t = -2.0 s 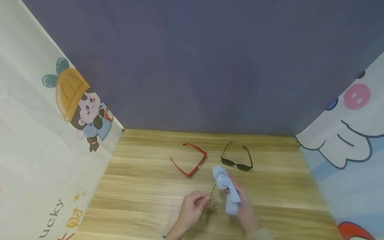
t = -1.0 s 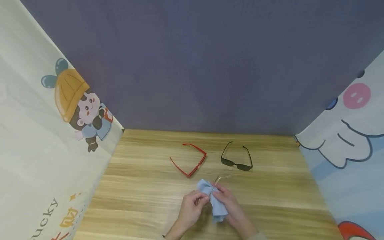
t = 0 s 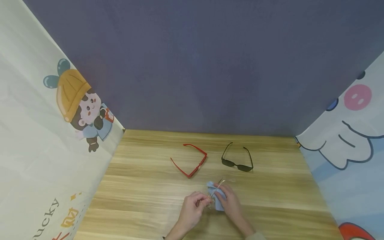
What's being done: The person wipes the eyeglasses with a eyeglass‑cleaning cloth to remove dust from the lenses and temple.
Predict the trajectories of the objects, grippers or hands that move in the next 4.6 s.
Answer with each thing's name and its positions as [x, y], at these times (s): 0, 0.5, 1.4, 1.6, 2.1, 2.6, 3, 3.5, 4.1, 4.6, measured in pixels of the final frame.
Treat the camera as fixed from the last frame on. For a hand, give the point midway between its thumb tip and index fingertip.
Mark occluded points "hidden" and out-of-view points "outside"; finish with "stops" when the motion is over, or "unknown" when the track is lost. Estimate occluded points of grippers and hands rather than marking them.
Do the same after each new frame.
light blue cleaning cloth: [216, 195] [213, 192] [228, 183] [219, 186] [218, 190] [223, 190] [215, 199] [228, 186] [217, 200] [236, 186]
right hand: [216, 191] [215, 192] [232, 180] [222, 186] [221, 188] [226, 186] [215, 195] [231, 181] [217, 194] [243, 186]

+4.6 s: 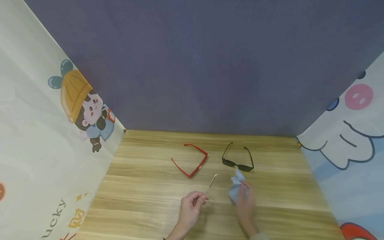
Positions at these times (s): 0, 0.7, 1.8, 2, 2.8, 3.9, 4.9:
light blue cleaning cloth: [237, 186] [220, 193] [225, 187] [227, 182] [223, 188] [227, 184] [223, 197]
thin gold-framed eyeglasses: [209, 192] [213, 195] [215, 196] [217, 195] [212, 199] [210, 197] [198, 188]
left hand: [209, 199] [211, 203] [212, 203] [213, 203] [207, 207] [206, 202] [196, 196]
right hand: [244, 186] [224, 186] [229, 182] [232, 179] [228, 184] [231, 179] [226, 190]

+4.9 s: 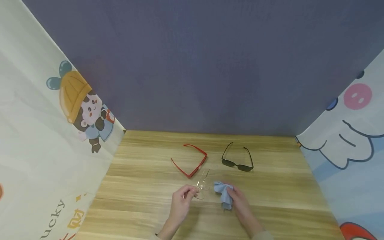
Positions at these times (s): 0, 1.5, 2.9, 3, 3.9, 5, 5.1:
thin gold-framed eyeglasses: [202, 185] [156, 157] [148, 164] stops
left hand: [199, 192] [153, 172] [159, 172] [165, 172] [192, 177] [198, 180] [199, 182]

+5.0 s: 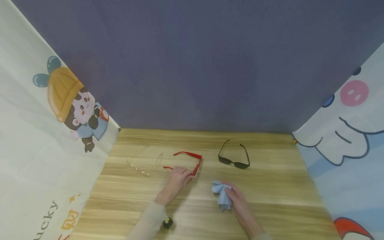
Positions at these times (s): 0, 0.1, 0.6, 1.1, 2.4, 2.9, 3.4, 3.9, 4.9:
light blue cleaning cloth: [223, 194] [221, 193] [216, 189] [213, 185] [218, 182] [215, 184] stops
red-framed sunglasses: [192, 164] [195, 166] [199, 175] [204, 177] [209, 178] stops
left hand: [195, 178] [196, 180] [201, 190] [206, 188] [213, 186] [211, 187] stops
right hand: [226, 187] [225, 186] [220, 184] [214, 181] [218, 180] [215, 182] stops

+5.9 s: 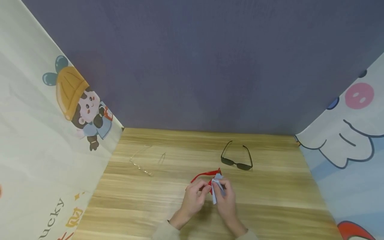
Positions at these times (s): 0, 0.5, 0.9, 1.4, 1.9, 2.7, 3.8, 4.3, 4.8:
light blue cleaning cloth: [217, 186] [223, 184] [226, 184] [227, 183] [224, 184] [224, 185] [222, 185] [225, 186] [222, 186]
red-framed sunglasses: [209, 181] [214, 183] [215, 184] [215, 186] [215, 187] [215, 188] stops
right hand: [216, 185] [224, 180] [226, 179] [227, 178] [225, 179] [224, 180] [221, 181] [225, 181] [221, 182]

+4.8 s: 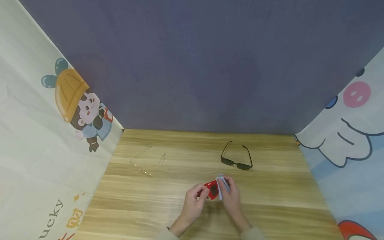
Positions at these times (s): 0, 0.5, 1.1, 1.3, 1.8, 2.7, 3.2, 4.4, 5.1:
light blue cleaning cloth: [221, 186] [223, 186] [220, 187] [221, 188] [222, 189] [220, 191] [210, 180] stops
red-framed sunglasses: [212, 189] [213, 189] [212, 189] [211, 190] [207, 185] [202, 170] [212, 170] [215, 172] [214, 173]
left hand: [211, 194] [210, 194] [211, 194] [213, 196] [215, 203] [198, 190] [202, 191] [205, 194] [205, 196]
right hand: [221, 181] [223, 180] [220, 181] [220, 183] [222, 184] [218, 186] [206, 187] stops

